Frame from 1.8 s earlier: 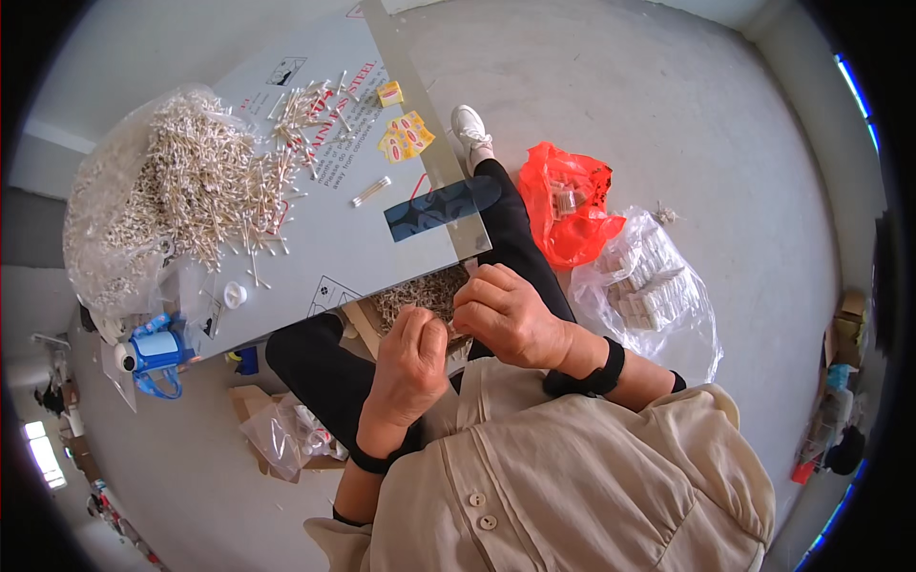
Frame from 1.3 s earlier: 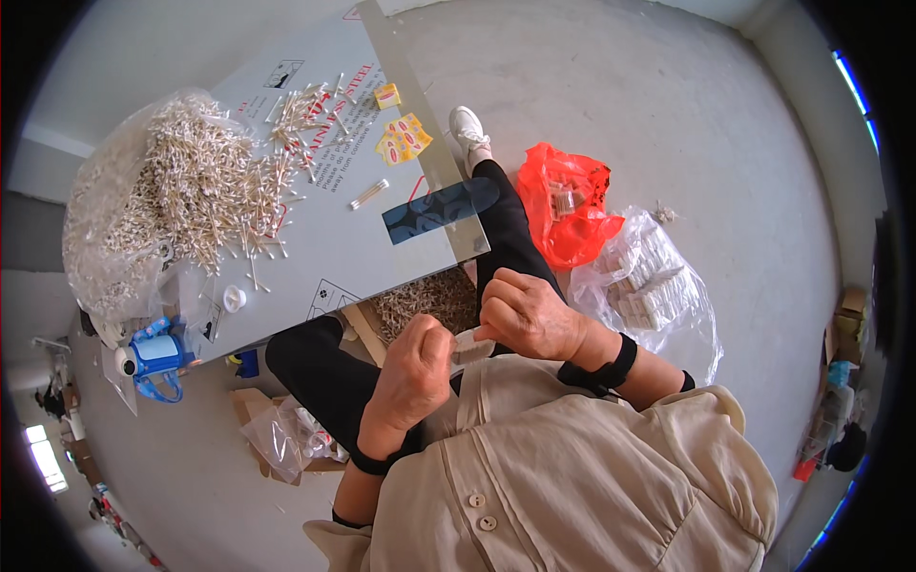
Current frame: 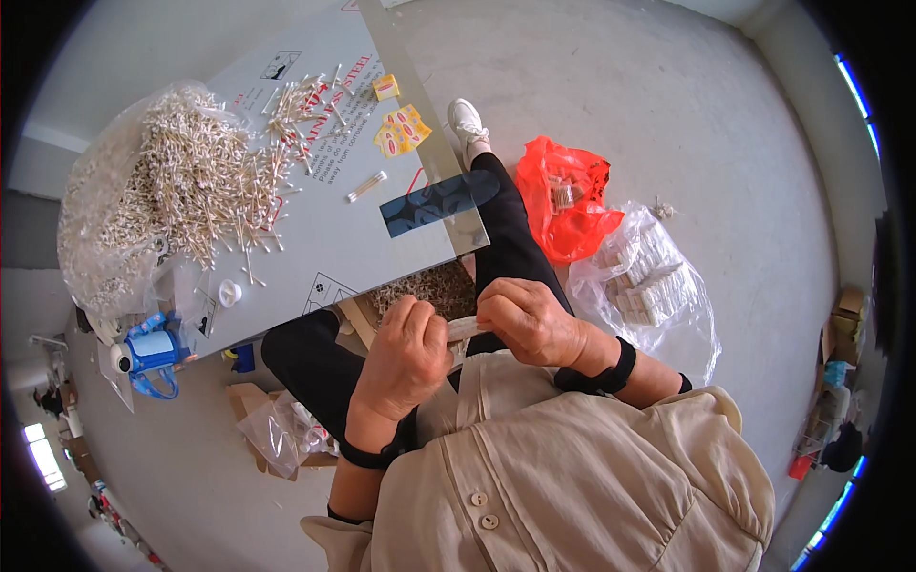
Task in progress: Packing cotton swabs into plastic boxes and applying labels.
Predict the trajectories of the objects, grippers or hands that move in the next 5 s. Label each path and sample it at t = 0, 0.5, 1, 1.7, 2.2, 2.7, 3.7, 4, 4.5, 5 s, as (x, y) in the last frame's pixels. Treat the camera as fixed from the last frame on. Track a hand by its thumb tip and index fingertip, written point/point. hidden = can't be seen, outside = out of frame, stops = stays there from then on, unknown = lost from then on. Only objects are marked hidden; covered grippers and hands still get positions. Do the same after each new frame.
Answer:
clear pack of cotton swabs with yellow label: (462, 333) (470, 316) (466, 322) (420, 246) (423, 245) (424, 247) (419, 254) (424, 258) (422, 277) (436, 275)
left hand: (437, 338)/(437, 330) (407, 342)/(405, 336) (457, 332)/(456, 324) (399, 271)/(396, 271) (422, 283)/(411, 242) (433, 279)/(418, 233) (436, 262)/(421, 245) (439, 268)/(425, 251) (439, 274)/(431, 264) (453, 283)/(440, 271)
right hand: (489, 330)/(490, 318) (494, 313)/(497, 308) (481, 328)/(483, 317) (453, 264)/(448, 255) (462, 263)/(469, 266) (443, 265)/(444, 276) (446, 245)/(446, 238) (446, 244)/(452, 242) (425, 270)/(424, 258) (466, 266)/(469, 262)

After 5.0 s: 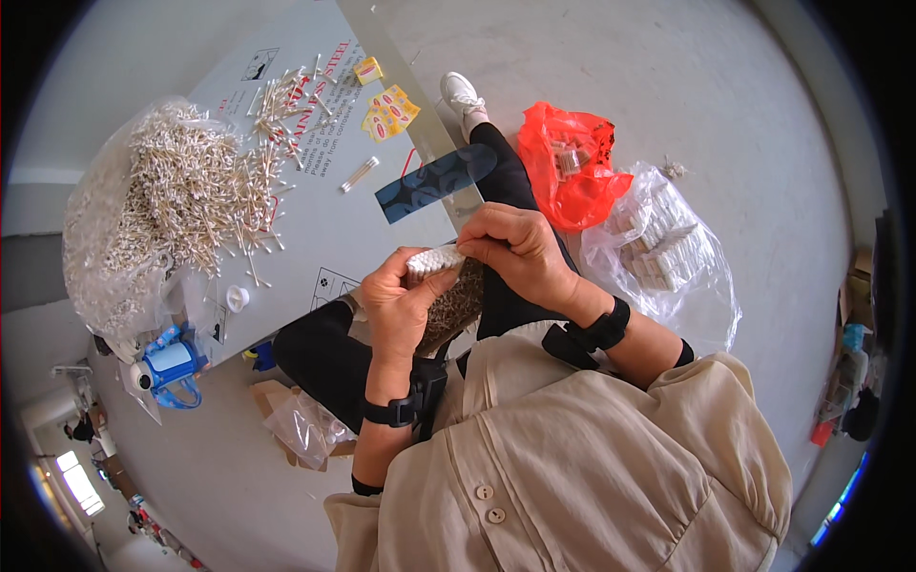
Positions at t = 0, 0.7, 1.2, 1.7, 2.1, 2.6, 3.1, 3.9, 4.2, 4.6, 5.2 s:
clear pack of cotton swabs with yellow label: (435, 262) (466, 280) (442, 267) (440, 274) (440, 273) (440, 269) (450, 280) (458, 268) (448, 248) (440, 232) (439, 233)
left hand: (454, 268)/(439, 257) (450, 266)/(446, 264) (444, 257)/(433, 254) (419, 250)/(417, 249) (421, 254)/(418, 251) (411, 249)/(413, 252) (442, 275)/(438, 252) (447, 270)/(439, 256) (441, 250)/(440, 232) (437, 234)/(437, 219) (426, 237)/(436, 221)
right hand: (465, 249)/(467, 245) (473, 256)/(482, 252) (462, 268)/(457, 251) (463, 292)/(467, 290) (473, 279)/(474, 286) (474, 281)/(476, 290) (484, 287)/(489, 292) (483, 263)/(493, 257) (475, 248)/(485, 241) (453, 232)/(452, 213) (451, 233)/(449, 222)

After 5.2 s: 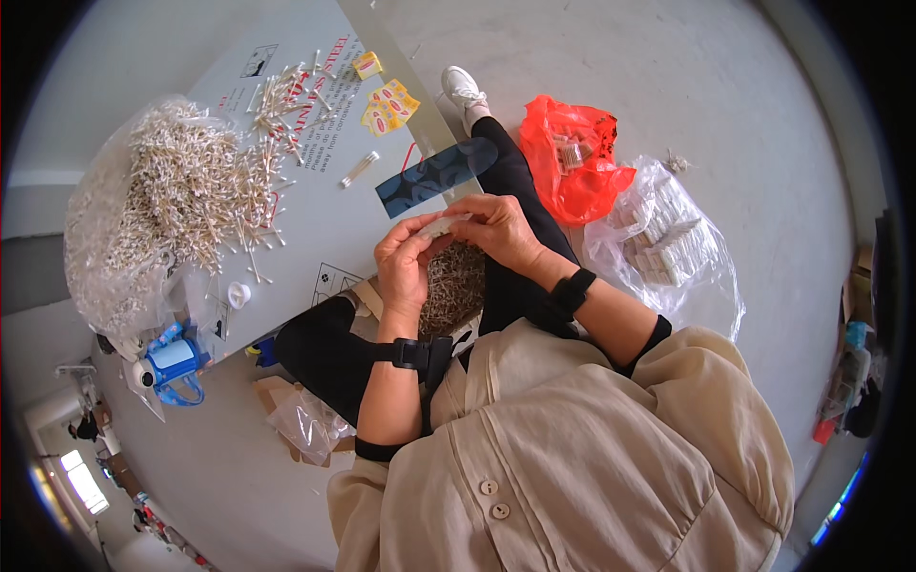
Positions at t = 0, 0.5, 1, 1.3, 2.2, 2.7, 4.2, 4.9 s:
clear pack of cotton swabs with yellow label: (439, 227) (447, 227) (444, 229) (439, 230) (441, 272) (442, 261) (451, 265) (438, 250)
left hand: (426, 231)/(436, 215) (432, 229)/(438, 221) (428, 235)/(433, 222) (452, 240)/(443, 220) (483, 284)/(450, 249) (435, 279)/(442, 237) (448, 282)/(444, 230) (454, 264)/(438, 227)
right hand: (452, 227)/(449, 216) (449, 228)/(451, 221) (449, 227)/(447, 222) (454, 218)/(447, 216) (458, 282)/(440, 245) (456, 265)/(441, 231) (459, 264)/(447, 231) (468, 238)/(445, 196)

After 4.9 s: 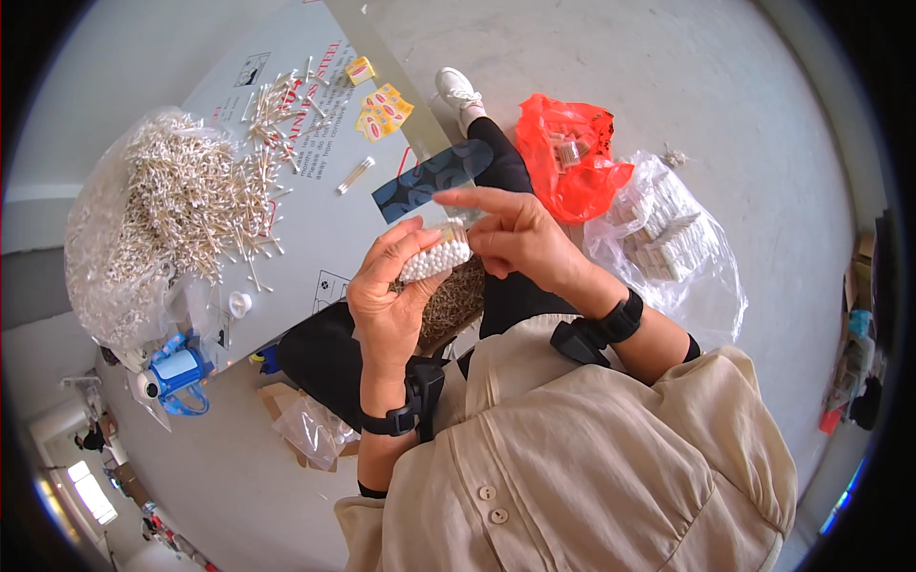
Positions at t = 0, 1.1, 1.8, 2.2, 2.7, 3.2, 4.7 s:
clear pack of cotton swabs with yellow label: (435, 255) (439, 271) (618, 258) (650, 250) hidden hidden hidden
left hand: (451, 269)/(434, 232) (476, 277)/(451, 244) (439, 270)/(437, 253) (444, 266)/(444, 256) (429, 242)/(427, 239) (441, 235)/(440, 226) (414, 188)/(414, 184)
right hand: (465, 242)/(441, 200) (455, 269)/(443, 245) (620, 257)/(615, 258) (670, 256)/(683, 259) (537, 192)/(532, 192) (466, 243)/(465, 223) (462, 237)/(456, 233)

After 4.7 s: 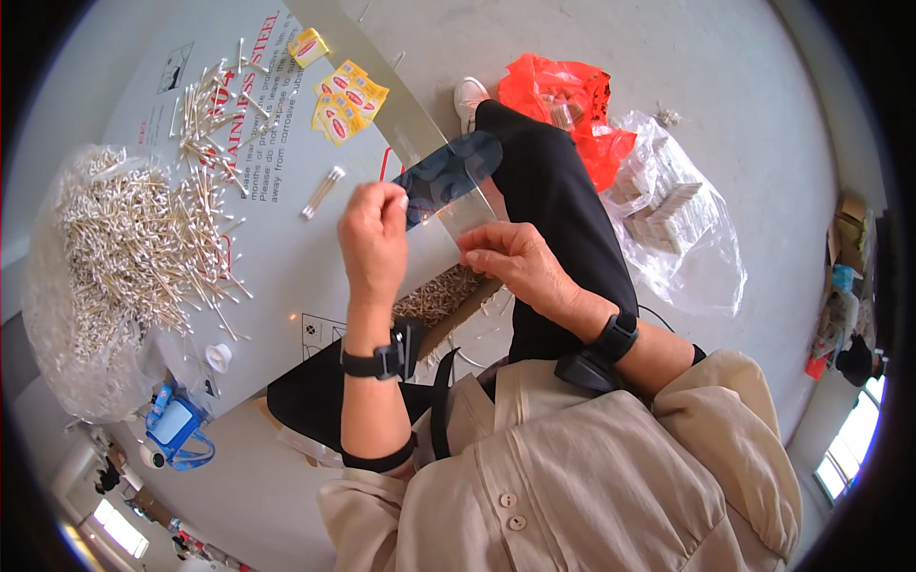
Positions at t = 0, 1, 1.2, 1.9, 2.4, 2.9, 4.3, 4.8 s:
left hand: (400, 199)/(400, 194) (399, 169)/(395, 155) (404, 180)/(398, 160) (410, 184)/(400, 159) (414, 185)/(399, 154) (404, 175)/(396, 154) (346, 210)/(342, 199) (248, 286)/(236, 289)
right hand: (469, 257)/(459, 249) (480, 225)/(478, 230) (477, 232)/(476, 229) (476, 255)/(449, 209) (477, 263)/(451, 212) (475, 263)/(451, 215) (479, 255)/(470, 236) (467, 248)/(470, 234)

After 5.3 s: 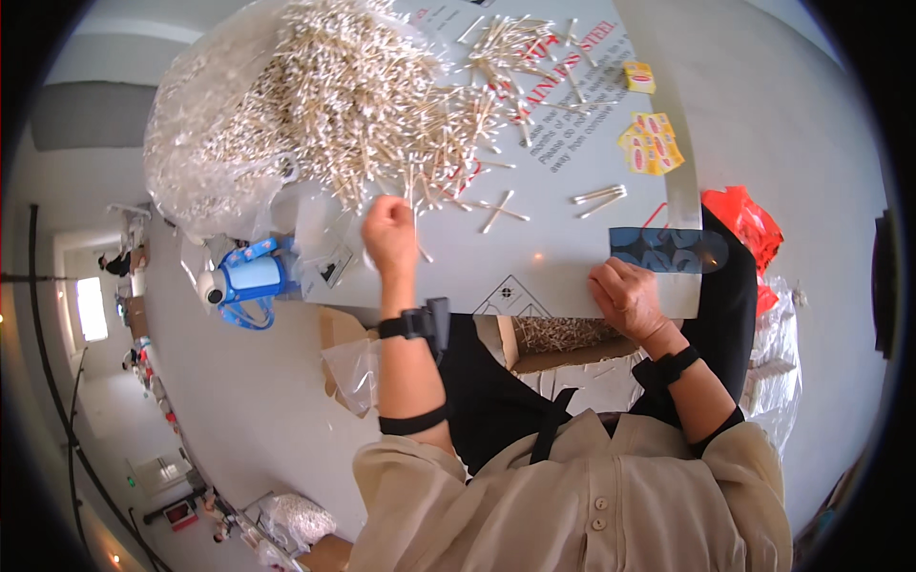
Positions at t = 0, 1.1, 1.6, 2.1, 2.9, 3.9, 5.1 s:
small empty clear plastic bag: hidden (313, 223) (424, 295) (553, 317) (620, 309) (670, 300) (720, 284)
left hand: (404, 206)/(398, 208) (324, 237)/(321, 241) (408, 291)/(406, 290) (377, 244)/(370, 248) (471, 255)/(465, 259) (657, 312)/(648, 323) (696, 281)/(699, 270)
right hand: (596, 285)/(601, 281) (602, 275)/(607, 276) (543, 299)/(530, 241) (555, 323)/(572, 335) (615, 316)/(616, 327) (659, 330)/(665, 328) (694, 321)/(703, 322)

